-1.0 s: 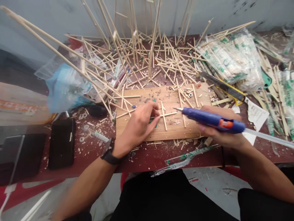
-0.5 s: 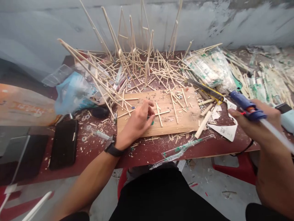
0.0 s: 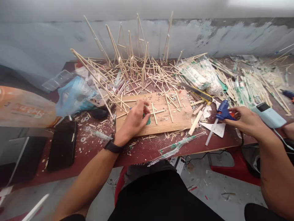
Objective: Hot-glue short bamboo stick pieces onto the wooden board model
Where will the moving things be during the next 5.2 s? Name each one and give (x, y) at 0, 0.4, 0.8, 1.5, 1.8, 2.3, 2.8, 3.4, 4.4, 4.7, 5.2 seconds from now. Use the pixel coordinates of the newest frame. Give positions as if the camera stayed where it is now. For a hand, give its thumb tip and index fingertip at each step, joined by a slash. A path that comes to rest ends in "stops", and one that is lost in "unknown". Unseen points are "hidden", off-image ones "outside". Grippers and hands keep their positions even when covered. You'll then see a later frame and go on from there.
yellow and black utility knife: (200, 93) (200, 93) (200, 93) (200, 93) (200, 93) (200, 93) (197, 92) (209, 91) (169, 118) stops
short bamboo stick piece: hidden hidden hidden (170, 119) (164, 119) (148, 115) (152, 112) (156, 112) (159, 116) stops
left hand: (148, 114)/(149, 107) (147, 113)/(150, 107) (148, 112)/(149, 106) (158, 118)/(148, 110) (160, 118)/(147, 107) (148, 110)/(139, 102) (153, 113)/(148, 107) (157, 114)/(157, 119) (160, 118)/(164, 120) (162, 119)/(164, 123) (162, 118)/(163, 123)

